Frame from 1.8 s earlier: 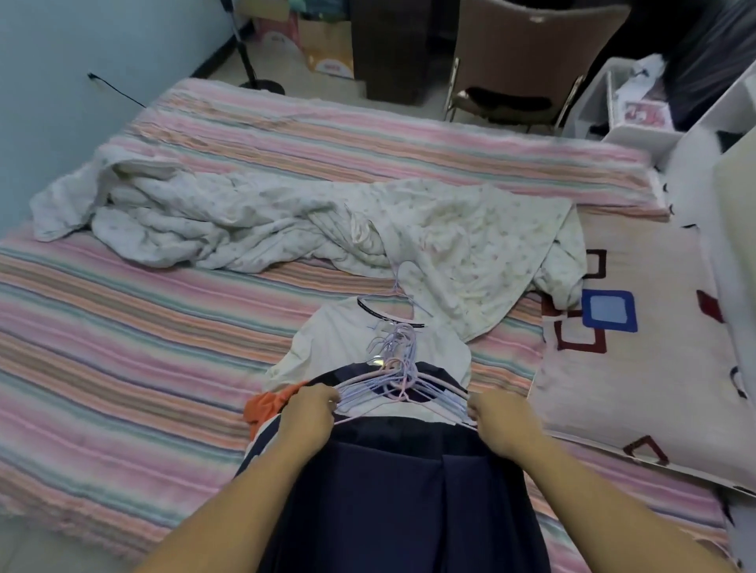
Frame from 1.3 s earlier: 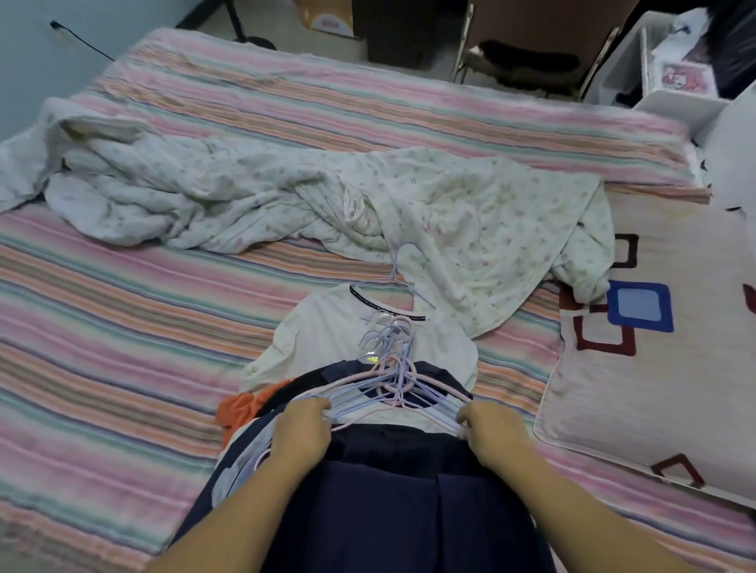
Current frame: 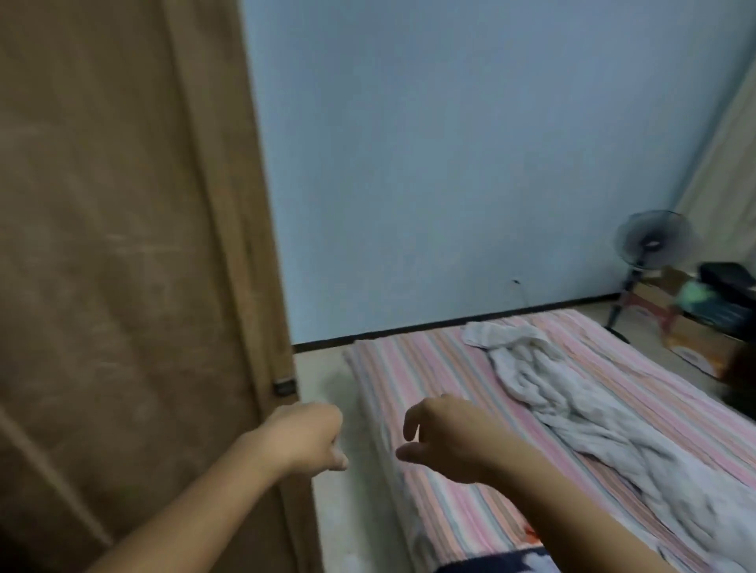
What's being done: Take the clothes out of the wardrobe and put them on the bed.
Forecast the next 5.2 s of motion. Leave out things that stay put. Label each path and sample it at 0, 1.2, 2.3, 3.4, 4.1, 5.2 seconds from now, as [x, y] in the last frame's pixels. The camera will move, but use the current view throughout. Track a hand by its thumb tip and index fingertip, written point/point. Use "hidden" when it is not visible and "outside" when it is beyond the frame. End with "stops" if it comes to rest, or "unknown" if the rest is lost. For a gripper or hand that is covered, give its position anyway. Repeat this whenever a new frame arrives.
dark trousers on thick pink hanger: hidden outside outside [340, 528] outside outside
left hand: [350, 459]/[325, 448] outside unknown
right hand: [391, 447]/[400, 432] outside outside [435, 438]/[443, 464] outside outside

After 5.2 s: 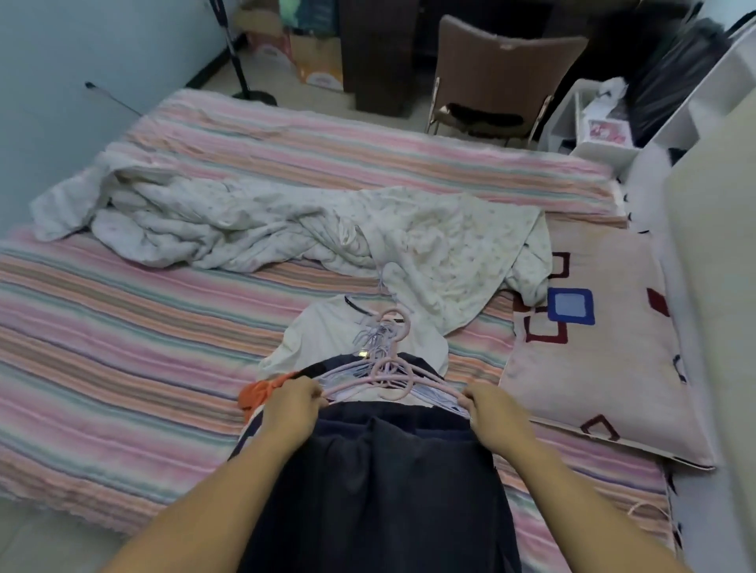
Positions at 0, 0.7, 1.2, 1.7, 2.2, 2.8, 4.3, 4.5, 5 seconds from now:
dark trousers on thick pink hanger: [384, 484] [387, 479] [365, 519] stops
left hand: [322, 400]/[317, 410] [327, 409]/[335, 404] [297, 409]/[304, 400] outside unknown
right hand: [466, 397]/[469, 411] [446, 399]/[446, 396] [356, 412]/[376, 411] outside unknown

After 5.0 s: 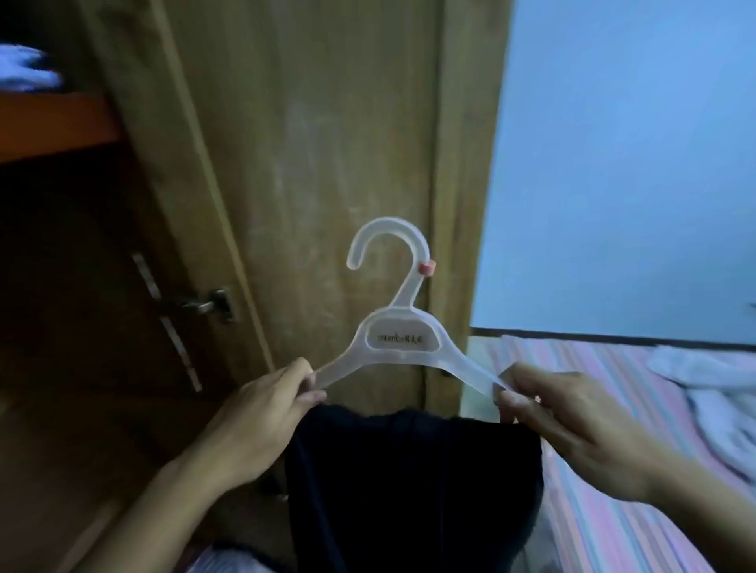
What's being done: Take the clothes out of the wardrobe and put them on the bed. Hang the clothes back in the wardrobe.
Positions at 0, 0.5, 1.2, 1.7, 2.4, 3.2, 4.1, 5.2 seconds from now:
black pants on clear plastic hanger: [413, 490] outside outside outside outside outside stops
left hand: [321, 384]/[303, 398] [517, 468]/[486, 460] outside outside outside outside [358, 494]/[322, 447] unknown
right hand: [505, 388]/[516, 409] outside unknown

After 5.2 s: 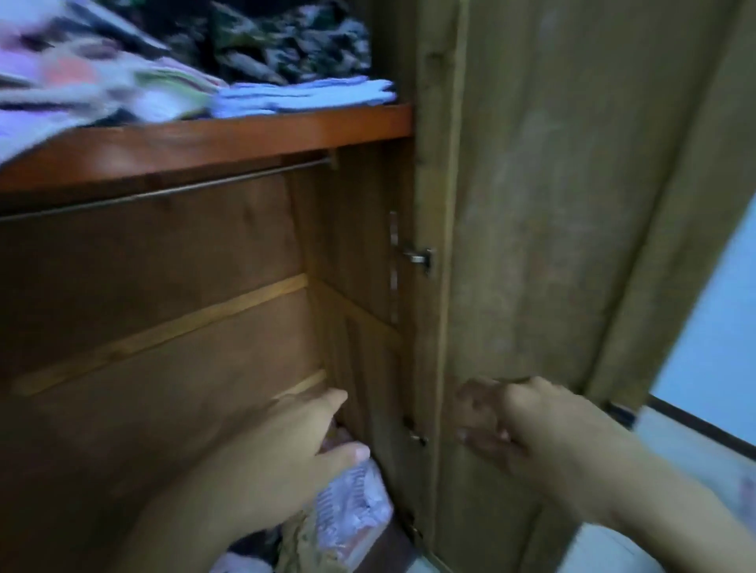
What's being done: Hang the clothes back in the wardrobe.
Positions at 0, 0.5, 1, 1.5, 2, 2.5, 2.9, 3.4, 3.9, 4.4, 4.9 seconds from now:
black pants on clear plastic hanger: outside outside outside outside outside outside outside outside outside [428, 386] [374, 367]

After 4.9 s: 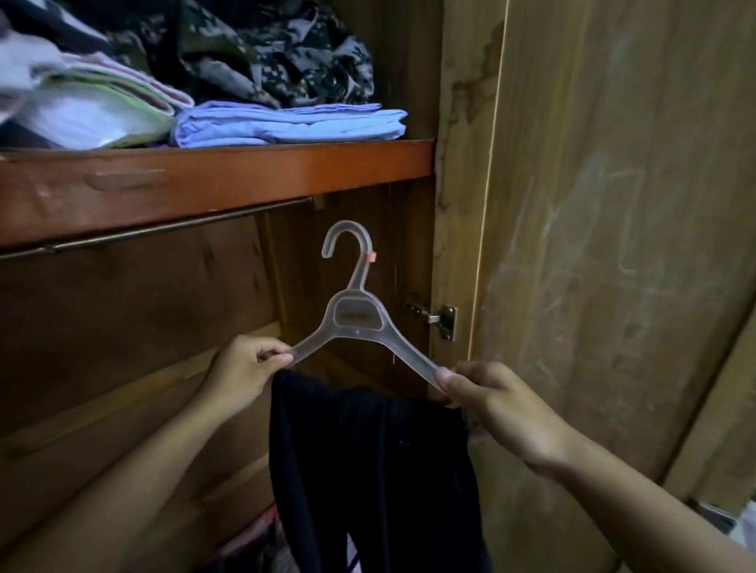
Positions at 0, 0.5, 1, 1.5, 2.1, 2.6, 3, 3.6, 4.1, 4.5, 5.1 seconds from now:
black pants on clear plastic hanger: [372, 473] [329, 400] [308, 375] [296, 388] [313, 365] stops
left hand: [289, 357]/[300, 359] [261, 283]/[264, 281] [257, 273]/[259, 268] [277, 287]/[275, 269] [323, 311]/[320, 282] [373, 382]/[368, 359] [555, 484]/[543, 444] outside unknown
right hand: [439, 368]/[433, 400] [359, 274]/[365, 296] [331, 248]/[347, 259] [329, 265]/[340, 279] [339, 288]/[348, 284] [385, 357]/[398, 362] [554, 477]/[562, 479] outside unknown

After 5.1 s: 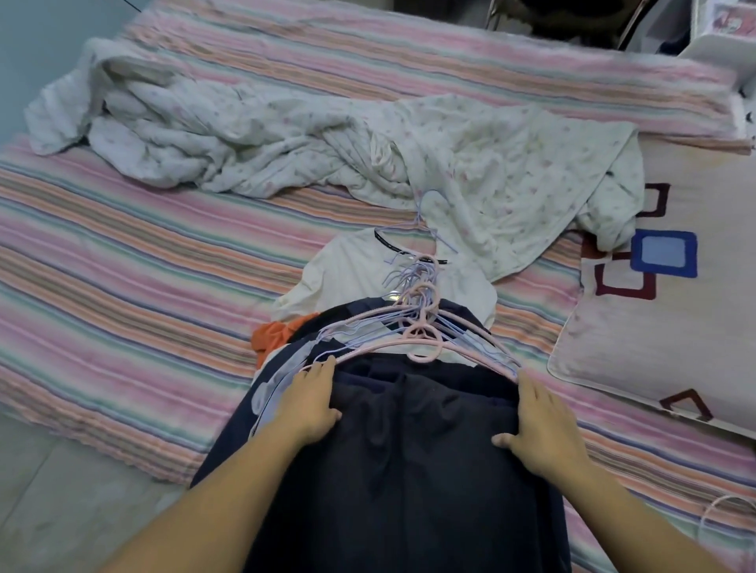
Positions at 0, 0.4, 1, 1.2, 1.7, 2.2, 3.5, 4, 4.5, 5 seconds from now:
dark trousers on thick pink hanger: [408, 473] [404, 497] [395, 526] outside hidden hidden hidden hidden hidden hidden
left hand: [341, 410]/[330, 351] [333, 413]/[324, 388] [242, 547]/[252, 502] outside unknown
right hand: [484, 431]/[521, 364] [495, 441]/[520, 426] [554, 513]/[571, 531] outside unknown

